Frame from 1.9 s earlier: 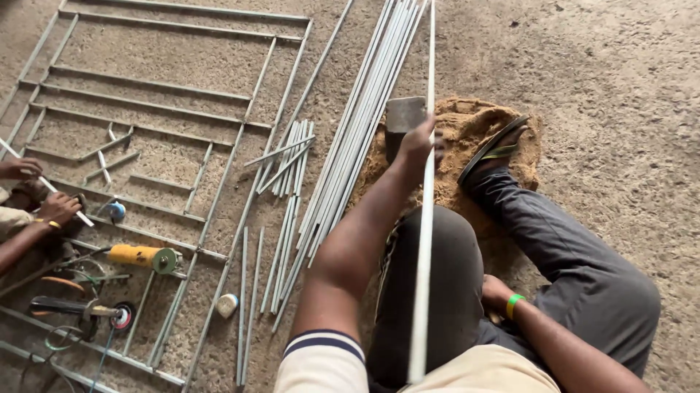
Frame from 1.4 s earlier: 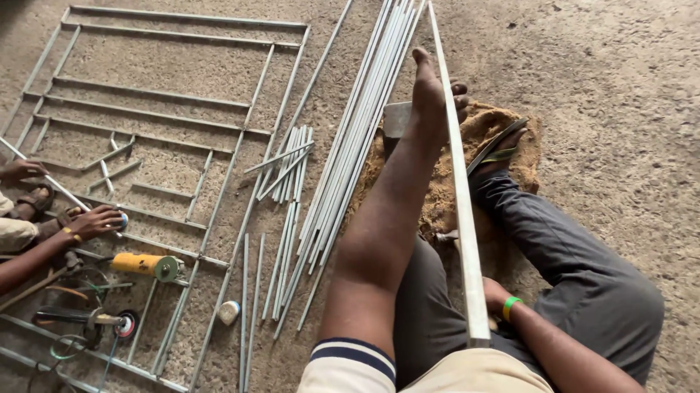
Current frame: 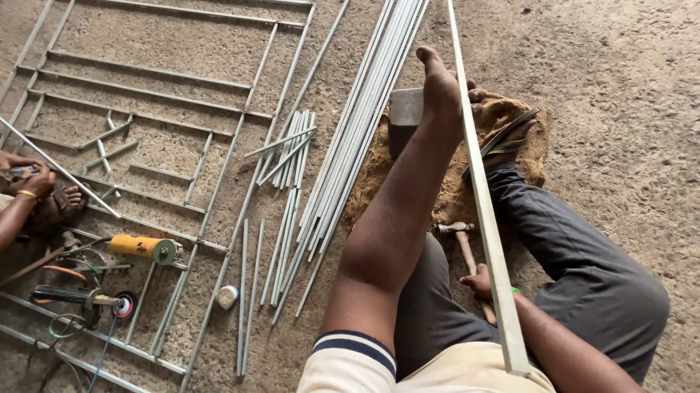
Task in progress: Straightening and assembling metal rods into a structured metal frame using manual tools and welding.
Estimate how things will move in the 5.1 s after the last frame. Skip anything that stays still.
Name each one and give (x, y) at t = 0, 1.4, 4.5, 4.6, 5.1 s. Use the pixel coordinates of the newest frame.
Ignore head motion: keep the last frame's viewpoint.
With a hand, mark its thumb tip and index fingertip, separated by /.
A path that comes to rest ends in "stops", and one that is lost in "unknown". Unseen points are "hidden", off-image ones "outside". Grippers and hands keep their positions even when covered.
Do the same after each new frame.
long square metal rod: (467, 115) (377, 198) hidden (383, 204) (394, 165)
wooden-handled ball-peen hammer: (468, 260) (461, 199) (464, 131) (473, 171) (492, 283)
left hand: (414, 51)/(459, 70) (371, 238)/(368, 243) unknown
right hand: (460, 278)/(472, 275) (462, 226)/(466, 222) (467, 179)/(473, 180) (475, 211)/(481, 215) (483, 286)/(484, 289)

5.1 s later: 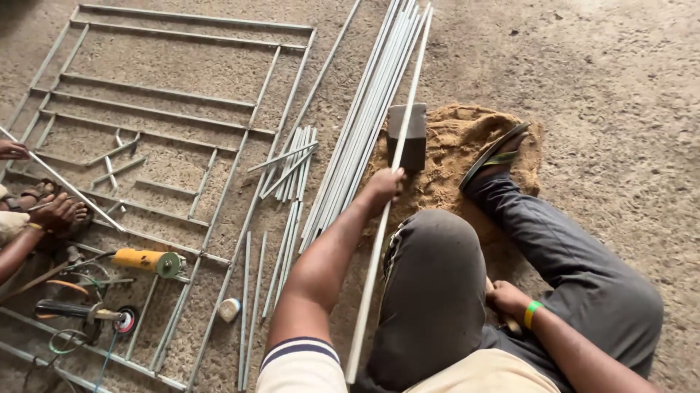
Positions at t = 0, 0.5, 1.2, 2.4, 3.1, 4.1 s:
long square metal rod: (394, 175) (467, 125) (462, 116) (461, 130) (381, 197) (388, 210)
wooden-handled ball-peen hammer: (492, 293) (476, 276) (473, 266) (479, 281) (463, 180) (445, 135)
left hand: (401, 169)/(405, 179) (466, 87)/(475, 99) (417, 65)/(473, 84) (443, 81)/(460, 96) (366, 266)/(361, 248) (350, 354)/(343, 335)
right hand: (483, 296)/(485, 299) (475, 304)/(485, 308) (479, 299)/(477, 301) (476, 305)/(483, 304) (469, 223)/(472, 206) (458, 176)/(461, 175)

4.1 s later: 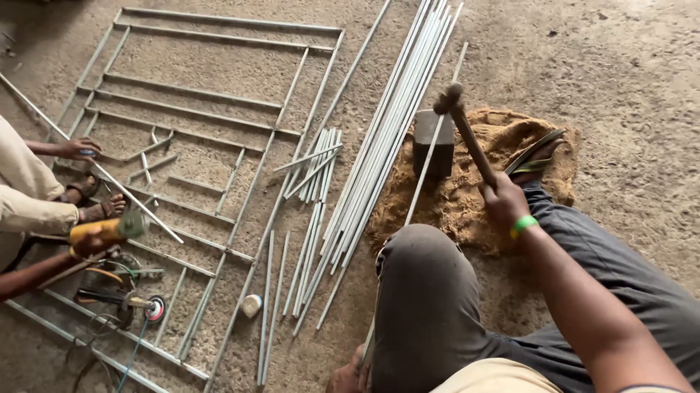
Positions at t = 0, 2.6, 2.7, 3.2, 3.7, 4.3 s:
long square metal rod: (409, 216) (192, 241) (242, 259) (381, 228) (403, 243) (382, 250)
left hand: (366, 361)/(360, 341) (127, 257)/(189, 240) (172, 289)/(224, 270) (344, 261)/(359, 248) (363, 283)/(388, 282) (355, 293)/(350, 285)
right hand: (484, 184)/(486, 183) (499, 262)/(503, 244) (496, 251)/(500, 236) (476, 207)/(471, 211) (489, 251)/(491, 235) (491, 256)/(500, 253)

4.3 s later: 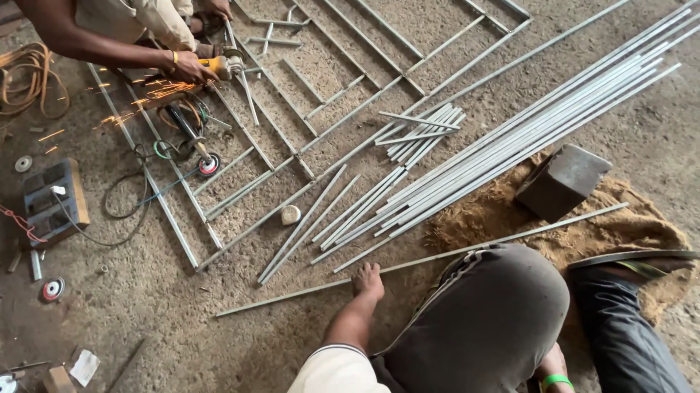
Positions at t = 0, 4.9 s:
right hand: (521, 338)/(529, 340) (610, 277)/(614, 275)

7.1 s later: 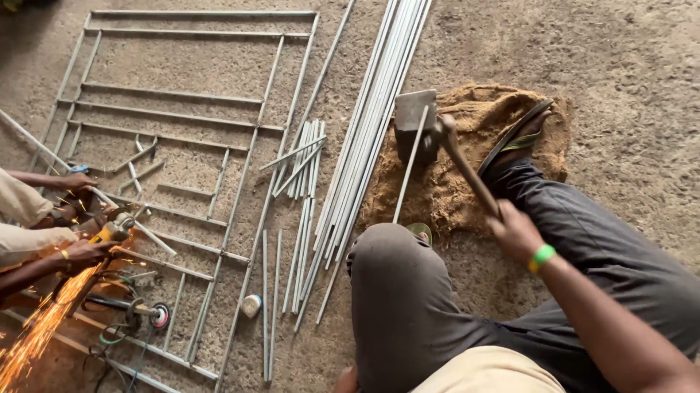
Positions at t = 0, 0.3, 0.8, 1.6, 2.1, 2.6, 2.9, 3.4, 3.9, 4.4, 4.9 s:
long square metal rod: (395, 219) (390, 210) (398, 199) (393, 205) (400, 183) (394, 190) (391, 206) (393, 202) (441, 176) (470, 143) (440, 174)
wooden-handled ball-peen hammer: (466, 170) (493, 263) (488, 268) (492, 268) (500, 265) (501, 279) (500, 279) (509, 284) stops
left hand: (363, 377)/(370, 377) (370, 305)/(381, 306) (402, 287)/(414, 291) (367, 337)/(374, 340) (374, 356)/(377, 358) (380, 315)/(380, 318) (369, 342)/(369, 342) (393, 219)/(393, 216) (451, 167)/(450, 171) (438, 85)/(469, 106) (445, 132)/(454, 148)
right hand: (487, 221)/(493, 218) (499, 293)/(505, 296) (493, 297)/(500, 291) (496, 290)/(497, 285) (504, 294)/(504, 279) (500, 295)/(505, 291) (501, 294)/(501, 276) (503, 295)/(506, 275) (504, 298)/(505, 272) (503, 296)/(511, 285) (513, 298)/(516, 298)

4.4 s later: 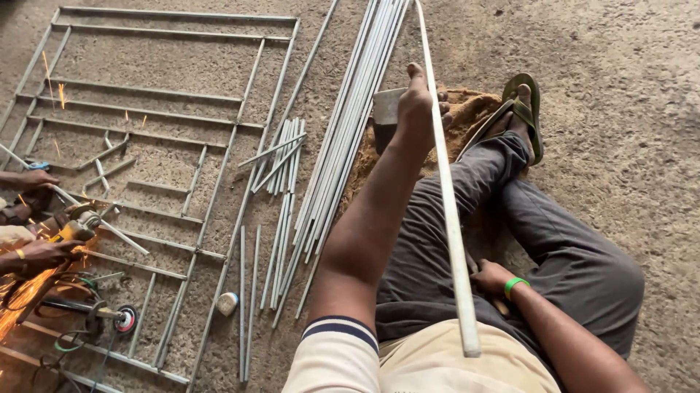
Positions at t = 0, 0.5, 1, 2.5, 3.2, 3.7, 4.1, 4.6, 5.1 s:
long square metal rod: (436, 120) (411, 151) (369, 200) (374, 189) (375, 181) (393, 160) (418, 116) (407, 137) (369, 188)
wooden-handled ball-peen hammer: (475, 269) (477, 264) (525, 249) (402, 74) (433, 136) (433, 138) (449, 158) (436, 145) (434, 133)
left hand: (408, 66)/(435, 87) (415, 111)/(423, 129) (363, 225)/(364, 245) (354, 315)/(354, 323) (351, 293)/(348, 298) (400, 167)/(402, 170) (391, 62)/(413, 75) (407, 100)/(418, 117) (365, 218)/(367, 233)
right hand: (471, 277)/(478, 268) (480, 277)/(482, 278) (521, 286)/(532, 256) (423, 130)/(432, 122) (450, 172)/(459, 165) (451, 176)/(460, 172) (448, 174)/(458, 168) (449, 177)/(457, 171) (445, 171)/(454, 170)

